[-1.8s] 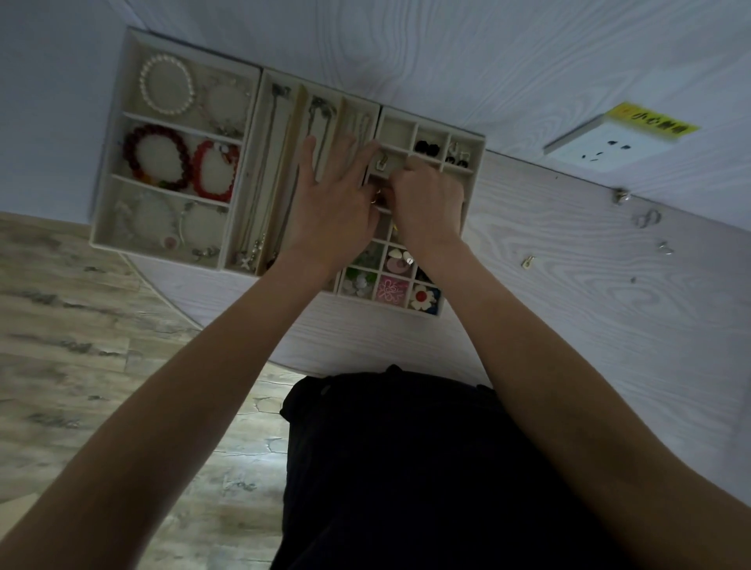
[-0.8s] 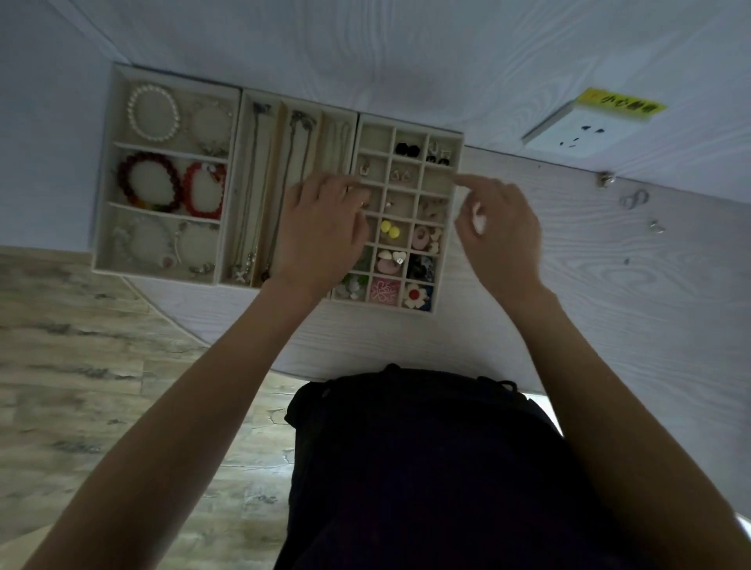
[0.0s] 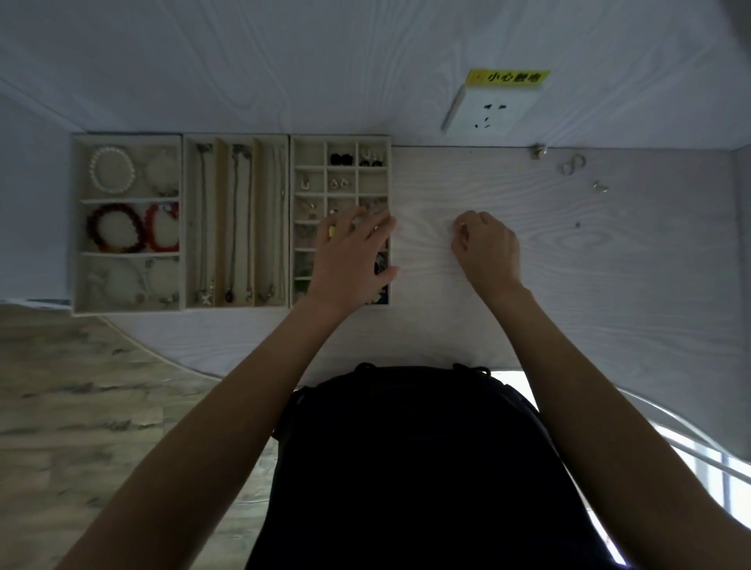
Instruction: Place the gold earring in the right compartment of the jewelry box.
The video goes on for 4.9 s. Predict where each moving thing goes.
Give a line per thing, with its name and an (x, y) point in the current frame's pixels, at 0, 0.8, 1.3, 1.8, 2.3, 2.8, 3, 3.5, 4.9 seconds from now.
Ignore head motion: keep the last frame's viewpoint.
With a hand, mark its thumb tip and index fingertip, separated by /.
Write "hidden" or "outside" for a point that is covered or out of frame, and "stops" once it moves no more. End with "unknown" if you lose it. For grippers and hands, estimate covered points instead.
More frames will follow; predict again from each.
gold teardrop earring: (417, 218) (319, 176) (303, 179) (311, 180) (312, 182) (310, 181) (307, 179) (311, 180) (316, 184)
left hand: (393, 270)/(385, 224) (279, 208)/(276, 188) (291, 203)/(293, 180) (301, 195)/(311, 180) (305, 203)/(310, 198) (303, 202)/(311, 195) (301, 200)/(313, 194) (315, 199)/(311, 191) (419, 238)/(404, 185)
right hand: (464, 227)/(462, 220) (335, 176)/(325, 178) (310, 165)/(305, 167) (333, 172)/(329, 173) (318, 169)/(330, 170) (326, 165)/(322, 154) (323, 172)/(324, 177) (321, 169)/(328, 170) (538, 196)/(536, 178)

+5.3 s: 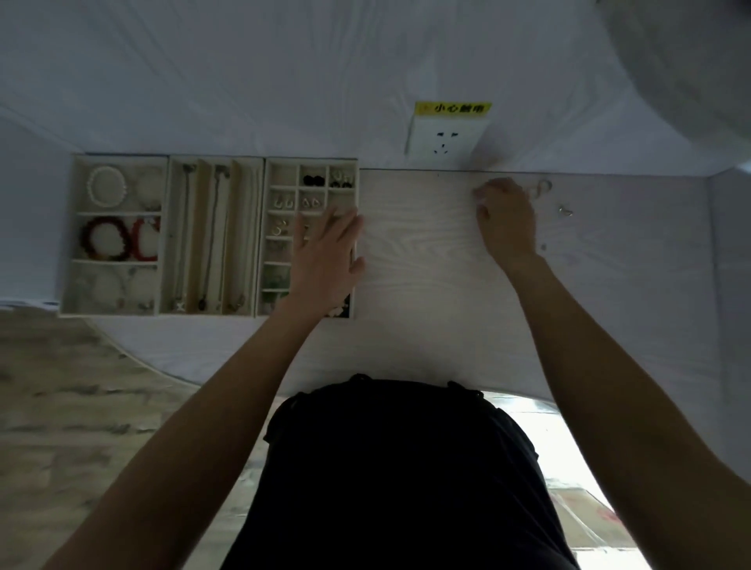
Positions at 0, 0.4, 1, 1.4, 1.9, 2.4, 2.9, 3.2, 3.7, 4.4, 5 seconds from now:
gold pearl stud earring: (503, 176) (503, 176) (448, 248) (450, 243) (323, 220) (314, 221) (316, 227) stops
left hand: (360, 256)/(356, 217) (357, 251)/(357, 211) (357, 251)/(360, 210) (360, 251)/(361, 215) (251, 242)/(256, 228) (263, 245)/(266, 229) (261, 244)/(264, 228) (260, 242)/(264, 227) (259, 240)/(264, 224) (258, 243)/(265, 229) (259, 244)/(265, 230)
right hand: (486, 205)/(478, 193) (447, 261)/(448, 221) (449, 249)/(442, 242) (440, 244)/(438, 241) (320, 223)/(317, 220) (309, 221)/(311, 218) (316, 222)/(316, 220) (314, 219)/(316, 219) (325, 221)/(328, 222) (325, 220)/(327, 224) (331, 228)/(325, 230)

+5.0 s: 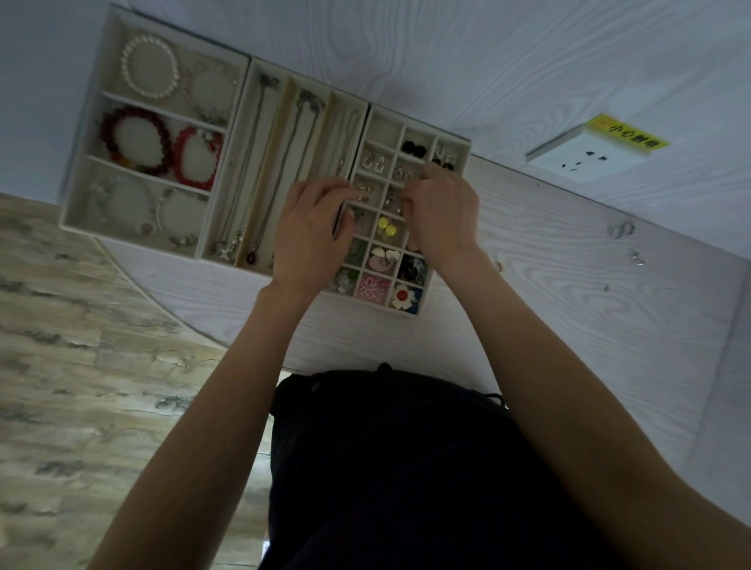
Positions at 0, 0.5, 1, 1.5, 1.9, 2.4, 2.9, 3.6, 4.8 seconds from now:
gold curved earring: (499, 266) (499, 266) (488, 264) (478, 263) (484, 232) (465, 209) (447, 185) stops
left hand: (344, 208)/(353, 192) (350, 210)/(353, 192) (339, 213)/(350, 182) (342, 212)/(351, 182) (343, 211)/(350, 183) (422, 207)/(418, 188) (432, 201)/(436, 184) (439, 199)/(441, 193) (431, 199)/(442, 191)
right hand: (420, 210)/(411, 210) (412, 193)/(408, 194) (488, 268)/(502, 253) (476, 269)/(481, 258) (486, 232)/(483, 229) (452, 166)/(447, 164) (462, 187)/(459, 188) (452, 212)/(453, 208) (459, 219)/(466, 189)

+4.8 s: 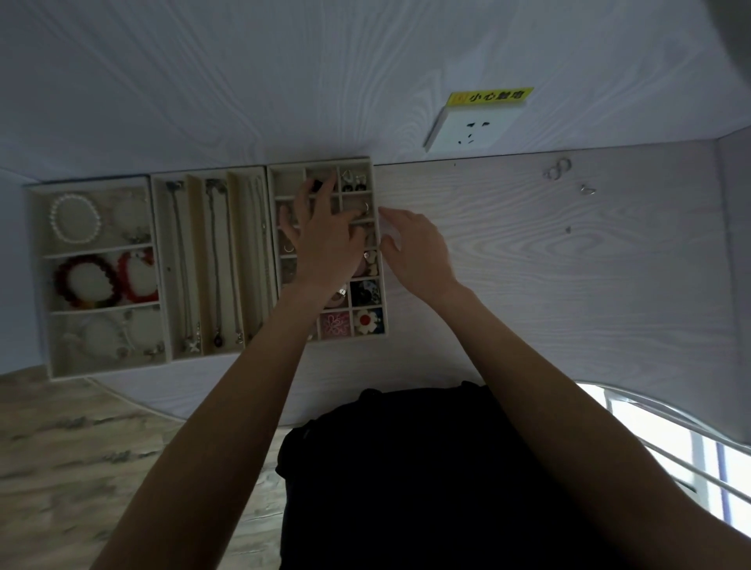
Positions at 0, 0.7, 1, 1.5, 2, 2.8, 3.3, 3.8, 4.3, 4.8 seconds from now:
small hoop earring: (563, 165) (514, 198) (493, 212) (460, 235) (347, 204) (287, 183) stops
small hoop earring: (552, 173) (552, 173) (552, 173) (552, 173) hidden hidden hidden (449, 265) (314, 189) (295, 185)
left hand: (354, 223)/(364, 211) (393, 270)/(384, 227) (382, 268)/(378, 230) (383, 268)/(379, 225) (267, 251)/(256, 229) (274, 252)/(267, 225) (273, 251)/(267, 226) (274, 251)/(272, 226) (274, 252)/(272, 225) (264, 221)/(267, 199)
right hand: (387, 230)/(385, 200) (544, 192)/(561, 165) (476, 255)/(476, 227) (467, 239)/(457, 233) (347, 205)/(348, 202) (293, 186)/(284, 177) (344, 189)/(329, 181) (458, 275)/(450, 268) (310, 184)/(313, 184) (310, 180)/(298, 174)

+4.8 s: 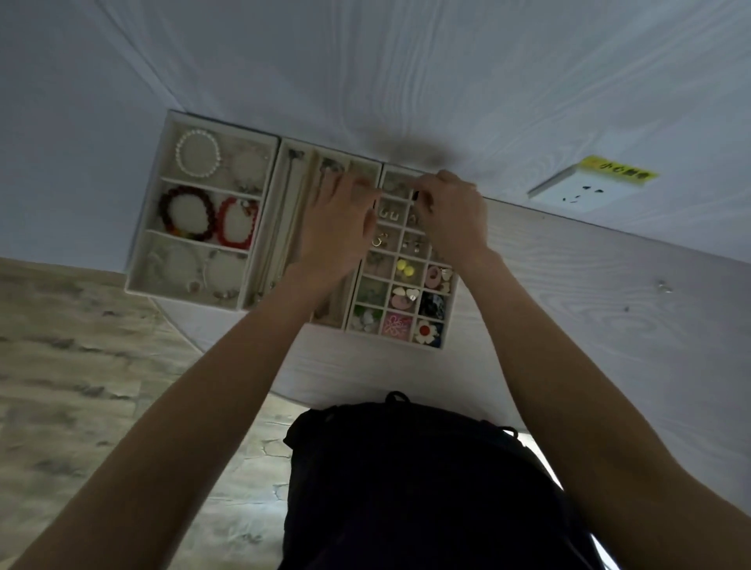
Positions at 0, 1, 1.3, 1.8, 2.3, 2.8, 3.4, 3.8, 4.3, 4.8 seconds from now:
gold curved earring: (664, 287) (664, 287) (627, 282) (560, 273) (484, 262) (470, 214) (447, 227) stops
left hand: (369, 210)/(376, 192) (435, 237)/(439, 211) (473, 298)/(476, 254) (453, 305)/(456, 275) (365, 279)/(359, 250) (406, 241)/(408, 219) (449, 223)/(441, 215) (450, 220)/(437, 215) (453, 217)/(437, 212) (436, 214)/(429, 210)
right hand: (423, 189)/(411, 180) (502, 243)/(490, 227) (655, 314)/(669, 290) (532, 302)/(529, 299) (489, 260)/(491, 261) (476, 215)/(470, 210) (467, 237)/(471, 226) stops

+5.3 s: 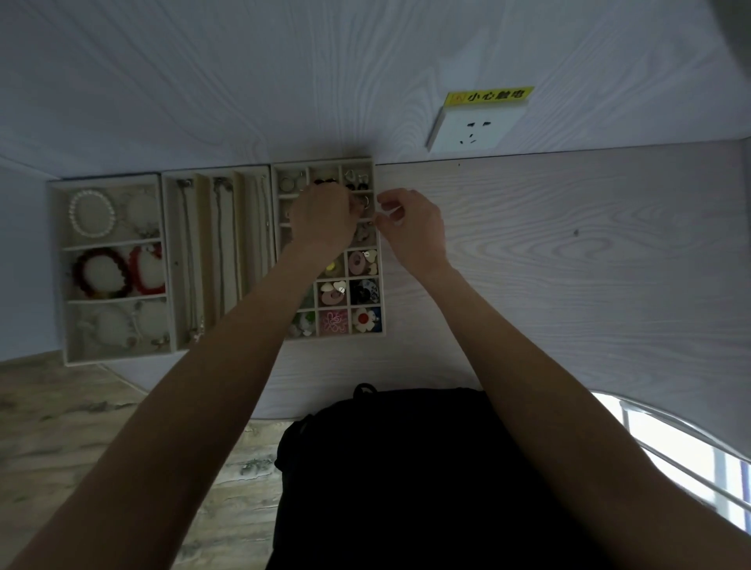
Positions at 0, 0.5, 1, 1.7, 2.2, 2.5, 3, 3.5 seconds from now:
left hand: (351, 194)/(342, 213) (353, 191)/(351, 189) (360, 200)/(352, 190) (361, 200)/(355, 194) (357, 200)/(350, 189) (359, 201)/(352, 194) (356, 200)/(348, 199) (341, 195)/(340, 190)
right hand: (380, 214)/(380, 198) (380, 214)/(380, 198) (380, 213)/(372, 201) (379, 210)/(371, 202) (380, 206)/(370, 198) (376, 203)/(366, 197) (371, 195)/(364, 186) (378, 196)/(365, 185)

